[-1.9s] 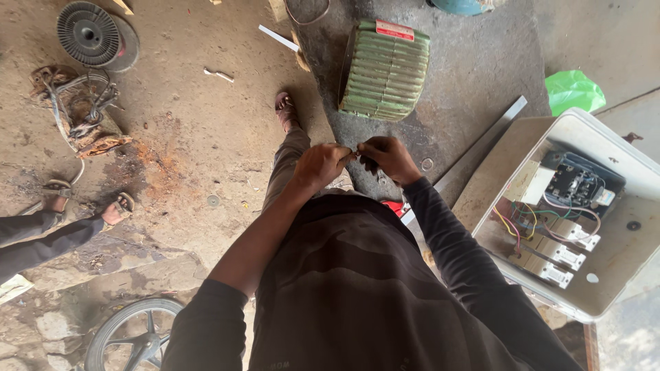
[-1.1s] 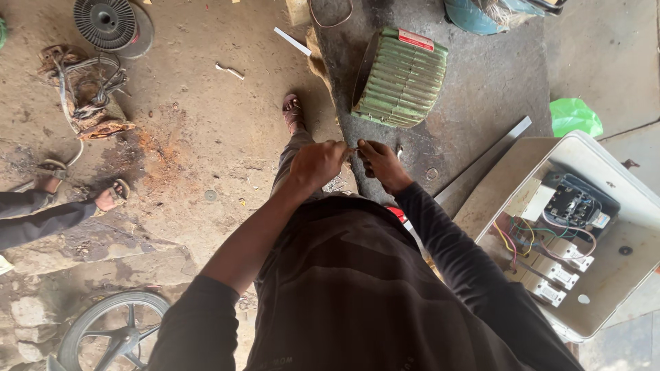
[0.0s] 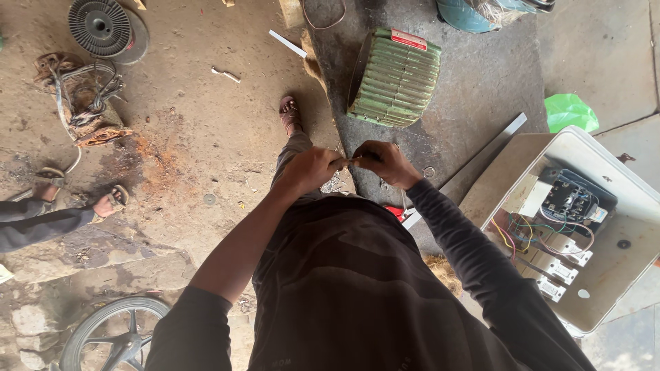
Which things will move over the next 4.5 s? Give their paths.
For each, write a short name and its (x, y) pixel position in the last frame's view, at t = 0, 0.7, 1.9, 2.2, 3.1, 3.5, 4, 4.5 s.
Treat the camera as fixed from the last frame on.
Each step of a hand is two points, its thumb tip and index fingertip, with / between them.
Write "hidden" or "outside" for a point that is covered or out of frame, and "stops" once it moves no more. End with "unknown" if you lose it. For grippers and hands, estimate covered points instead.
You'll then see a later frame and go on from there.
short bundle of copper wire: (349, 161) (345, 161) (338, 156) (337, 155) (333, 137) (332, 140) (333, 136) (322, 143)
left hand: (344, 162)/(341, 163) (336, 165)/(334, 164) (331, 157)/(330, 156) (329, 157)/(330, 157) (327, 137)/(327, 155) (329, 139)/(324, 148) (330, 132)/(329, 155) (319, 139)/(312, 162)
right hand: (347, 158)/(349, 157) (344, 157)/(345, 163) (343, 148)/(342, 154) (345, 149)/(343, 153) (341, 133)/(337, 126) (337, 131)/(333, 140) (346, 137)/(336, 128) (331, 137)/(326, 131)

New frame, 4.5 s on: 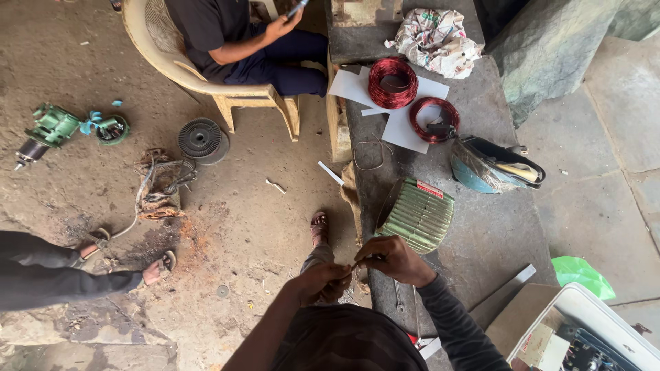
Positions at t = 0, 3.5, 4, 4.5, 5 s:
short bundle of copper wire: (353, 267) hidden (184, 250) hidden hidden
left hand: (350, 263)/(340, 282) (148, 223)/(165, 214) (155, 226)/(166, 216) (150, 228)/(159, 219) (328, 245)/(327, 245)
right hand: (362, 263)/(359, 258) (344, 254)/(347, 257) (290, 273)/(283, 256) (412, 284)/(410, 281) (424, 277)/(430, 292)

